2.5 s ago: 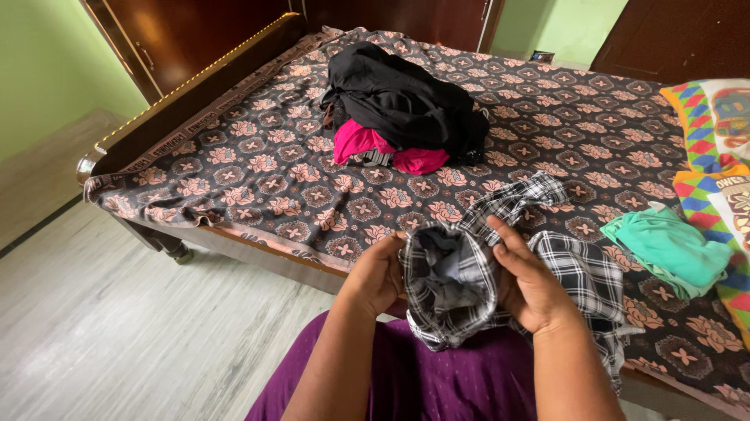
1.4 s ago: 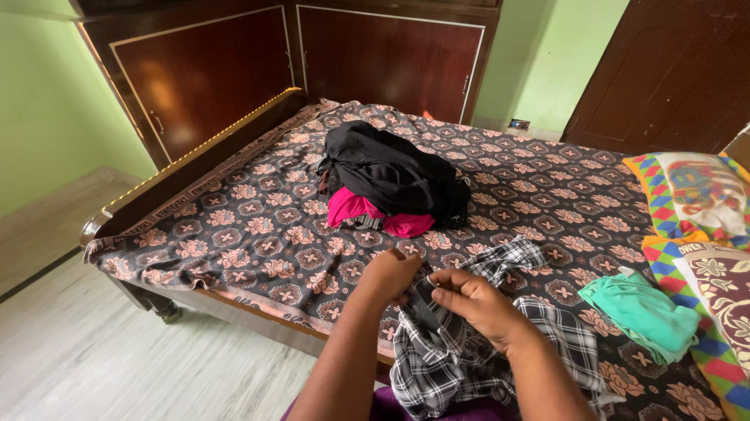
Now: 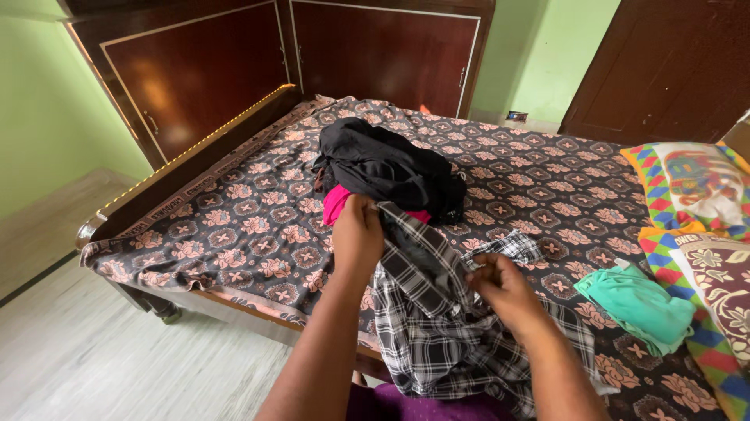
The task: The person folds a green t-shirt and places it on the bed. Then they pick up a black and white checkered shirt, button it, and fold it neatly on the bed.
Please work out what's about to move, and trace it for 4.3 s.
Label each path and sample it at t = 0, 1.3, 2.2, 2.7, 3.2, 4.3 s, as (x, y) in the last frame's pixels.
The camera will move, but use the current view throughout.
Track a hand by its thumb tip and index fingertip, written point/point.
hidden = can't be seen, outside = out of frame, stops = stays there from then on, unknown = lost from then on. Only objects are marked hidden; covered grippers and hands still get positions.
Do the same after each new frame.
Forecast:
black and white checkered shirt: (457, 322) (443, 261) (462, 303) (422, 216) (416, 240) (397, 234)
left hand: (369, 204)/(368, 199) (442, 162)/(436, 144) (386, 294)/(390, 276) (359, 177)/(326, 150) (369, 295)/(363, 308) (433, 265)/(419, 243)
right hand: (475, 274)/(474, 262) (463, 191)/(478, 168) (552, 281)/(540, 284) (505, 155)/(517, 135) (501, 324)/(525, 338) (554, 244)/(552, 234)

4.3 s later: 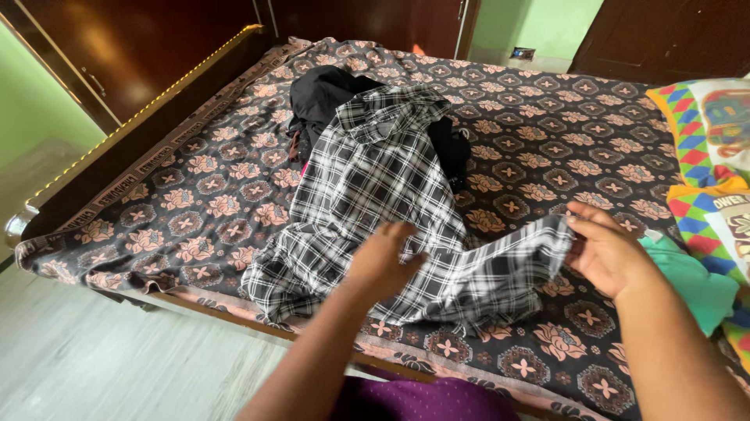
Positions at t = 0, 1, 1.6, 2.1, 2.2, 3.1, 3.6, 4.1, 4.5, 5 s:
black and white checkered shirt: (381, 216) (375, 215) (408, 217) (421, 220) (420, 222) (374, 251) (390, 261) (384, 229) (386, 220) (384, 217)
left hand: (424, 259)/(407, 229) (450, 208)/(447, 192) (386, 251)/(381, 239) (322, 236)/(324, 221) (302, 234)/(303, 218) (56, 360)/(52, 357) (295, 268)/(284, 245) (494, 273)/(478, 272) (463, 255)/(463, 248) (467, 269)/(474, 263)
right hand: (575, 223)/(573, 208) (564, 244)/(548, 244) (638, 172)/(631, 190) (706, 171)/(696, 176) (713, 168)/(705, 172) (572, 367)/(562, 366) (575, 339)/(576, 343) (540, 293)/(535, 293) (476, 309)/(469, 298) (515, 267)/(516, 248)

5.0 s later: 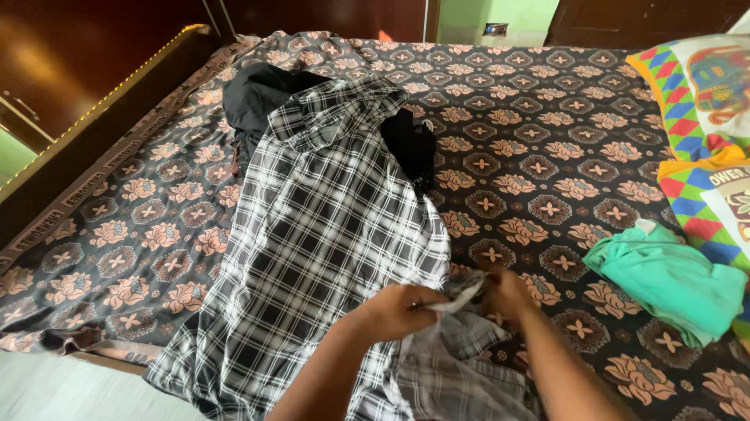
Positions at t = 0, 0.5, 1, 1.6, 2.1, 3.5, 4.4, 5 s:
black and white checkered shirt: (334, 251) (351, 230) (375, 234) (378, 241) (369, 269) (358, 297) (347, 281) (347, 297)
left hand: (431, 315)/(440, 302) (373, 278)/(369, 260) (337, 207)/(343, 172) (361, 226)/(357, 190) (479, 415)/(468, 367) outside/(521, 414) (311, 376)/(316, 357) (96, 406)/(82, 389)
right hand: (495, 284)/(494, 260) (587, 227)/(596, 219) (548, 246)/(548, 227) (544, 238)/(546, 226) (581, 369)/(585, 371) (599, 417)/(601, 409) outside/(642, 376) outside

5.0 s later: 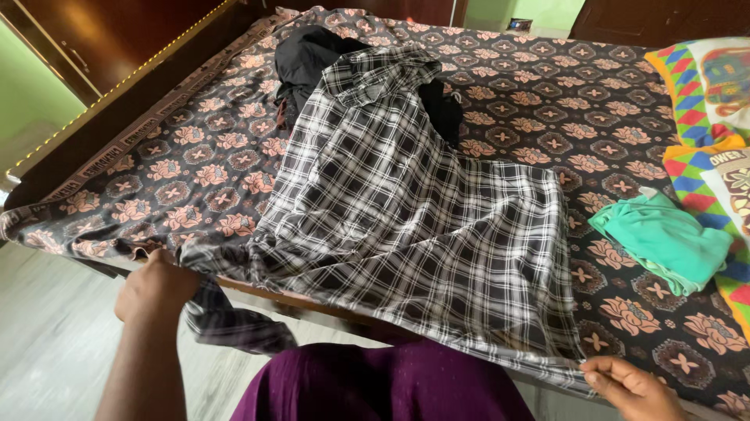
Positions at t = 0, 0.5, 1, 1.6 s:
black and white checkered shirt: (393, 222) (396, 184) (412, 180) (408, 189)
left hand: (193, 275)/(181, 263) (297, 148)/(277, 113) (403, 210)/(403, 191) (478, 282)/(484, 263)
right hand: (590, 374)/(583, 363) (585, 249)/(585, 247) (583, 267)/(589, 261) (556, 327)/(574, 321)

